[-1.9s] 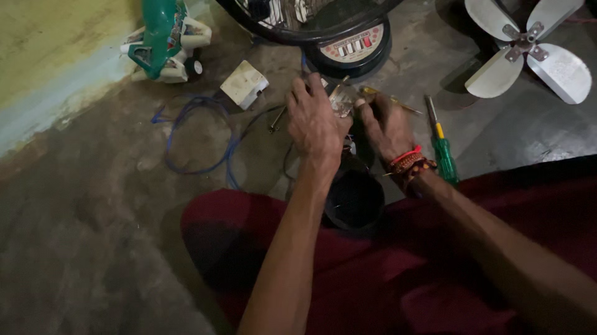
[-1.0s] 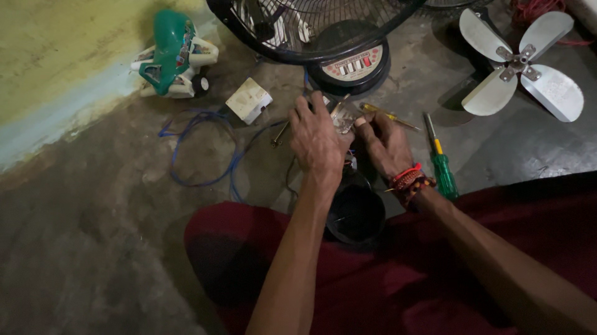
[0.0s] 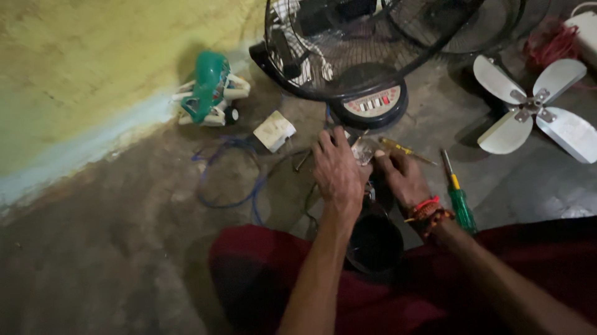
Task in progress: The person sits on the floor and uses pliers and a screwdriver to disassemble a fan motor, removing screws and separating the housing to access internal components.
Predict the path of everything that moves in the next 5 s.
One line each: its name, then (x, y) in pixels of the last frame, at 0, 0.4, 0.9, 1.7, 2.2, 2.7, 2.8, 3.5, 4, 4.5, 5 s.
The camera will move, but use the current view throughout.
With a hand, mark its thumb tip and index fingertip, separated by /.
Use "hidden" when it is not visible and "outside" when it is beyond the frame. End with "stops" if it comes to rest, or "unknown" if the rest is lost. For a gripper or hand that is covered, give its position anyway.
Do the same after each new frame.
blue-handled pliers: hidden hidden hidden (405, 202) (405, 202) (414, 191) stops
right hand: (378, 152)/(377, 160) (381, 154)/(374, 156) (381, 154)/(382, 153) (379, 159)/(379, 172) (407, 218)/(430, 180) (427, 216)/(415, 193) (421, 220)/(412, 187) (416, 211)/(410, 184) (418, 214)/(413, 182) (420, 213)/(416, 187) (411, 211)/(401, 194)

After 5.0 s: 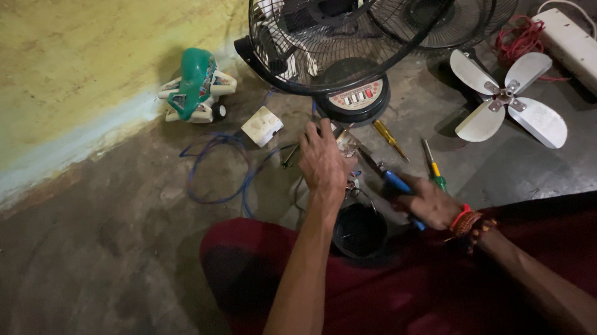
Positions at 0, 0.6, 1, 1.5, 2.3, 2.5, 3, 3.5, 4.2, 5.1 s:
right hand: (394, 198)/(385, 183) (403, 200)/(397, 174) (401, 200)/(399, 181) (404, 201)/(402, 174) (404, 198)/(398, 175) (406, 199)/(396, 170) (395, 196)/(389, 172) (398, 197)/(397, 171) (393, 192)/(389, 173) (414, 196)/(411, 180)

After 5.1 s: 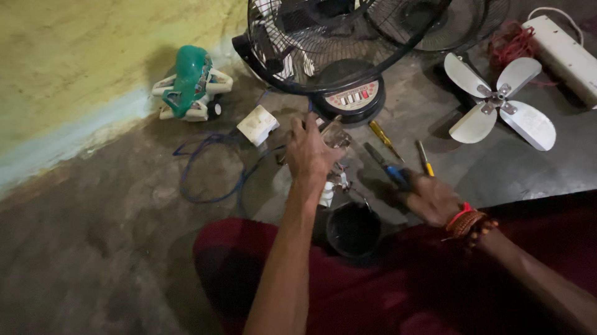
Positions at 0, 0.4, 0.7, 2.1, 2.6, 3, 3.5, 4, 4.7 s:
blue-handled pliers: (391, 170) (387, 166) (403, 170) stops
long metal bolt: (283, 158) (283, 158) (283, 158) (323, 138) (349, 137) (375, 127) (382, 126) (385, 128) (389, 130)
left hand: (345, 155)/(310, 118) (349, 154)/(313, 115) (352, 156)/(319, 117) (311, 138)/(312, 132) (334, 138)/(338, 131) (365, 127)/(361, 123) (373, 106)/(358, 129) (356, 109)/(343, 129) (386, 121)/(370, 121)
right hand: (403, 196)/(400, 181) (395, 190)/(407, 160) (378, 172)/(380, 151) (351, 125)/(358, 133) (379, 135)/(380, 128) (404, 129)/(401, 123) (405, 137)/(407, 127) (412, 143)/(409, 134) (396, 142)/(401, 136)

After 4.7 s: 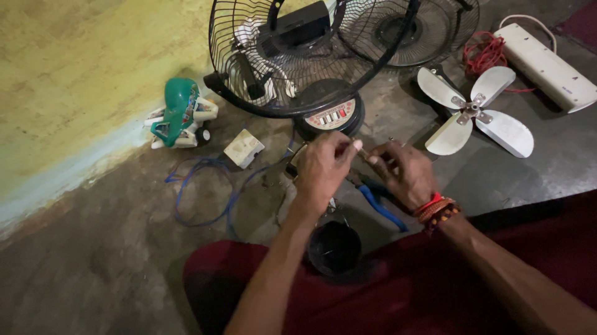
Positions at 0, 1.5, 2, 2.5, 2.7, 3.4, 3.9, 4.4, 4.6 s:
metal fan motor: (298, 165) (306, 171) (309, 167) (309, 172) (309, 169) (320, 178) (314, 175) (301, 171) (297, 171)
long metal bolt: (362, 152) hidden hidden (278, 146) (282, 132) (305, 140) (300, 140) (292, 144) hidden
left hand: (359, 142)/(346, 143) (277, 147)/(289, 152) (273, 149)/(287, 153) (276, 133)/(284, 139) (274, 121)/(281, 129) (310, 137)/(310, 142) (306, 140)/(295, 140) (299, 142)/(293, 144) (297, 143)/(297, 146)
right hand: (373, 162)/(377, 155) (319, 174)/(325, 161) (316, 176)/(331, 144) (326, 195)/(357, 143) (310, 184)/(343, 142) (326, 195)/(342, 154) (317, 191)/(338, 153) (309, 184)/(327, 149) (307, 186)/(327, 149)

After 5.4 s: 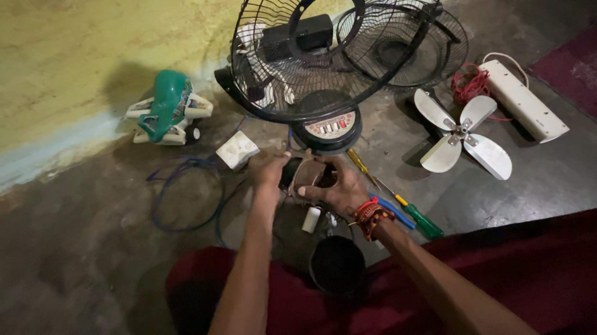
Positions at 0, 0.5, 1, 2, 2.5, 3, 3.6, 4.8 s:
small metal nut: (385, 153) (385, 153) (385, 153) (385, 153) (357, 157) (327, 162) stops
left hand: (288, 153)/(281, 154) (281, 156)/(274, 152) (285, 154)/(283, 155) (330, 174)/(294, 155) (325, 174)/(301, 154) (322, 172)/(294, 148) stops
right hand: (301, 193)/(322, 159) (302, 193)/(321, 160) (302, 194)/(319, 163) (339, 189)/(337, 162) (392, 159)/(390, 154) (329, 163)/(332, 156) stops

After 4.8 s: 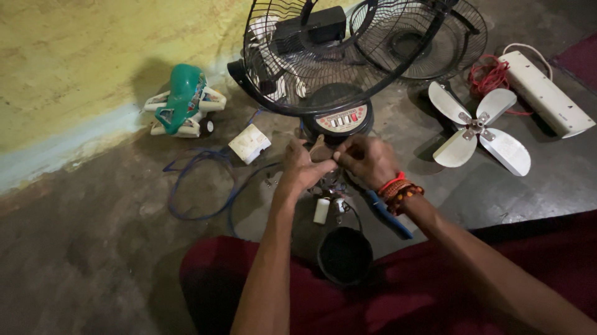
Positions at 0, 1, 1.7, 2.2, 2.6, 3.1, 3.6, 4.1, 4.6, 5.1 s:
white cylindrical capacitor: (322, 210) (322, 210) (322, 210) (322, 210) (322, 210) (338, 217) (337, 220) (335, 216) stops
left hand: (333, 166)/(301, 141) (333, 164)/(303, 140) (335, 164)/(304, 140) (321, 154)/(309, 142) (316, 151)/(314, 145) (320, 154)/(309, 143) (323, 157)/(307, 140) (324, 159)/(302, 138) (329, 158)/(305, 138) (330, 160)/(303, 138)
right hand: (338, 155)/(341, 152) (346, 162)/(354, 155) (357, 184)/(358, 178) (337, 177)/(341, 185) (330, 184)/(336, 198) (337, 191)/(332, 208) (339, 196)/(334, 188) (345, 182)/(345, 166) (336, 172)/(341, 154) (337, 172)/(342, 152)

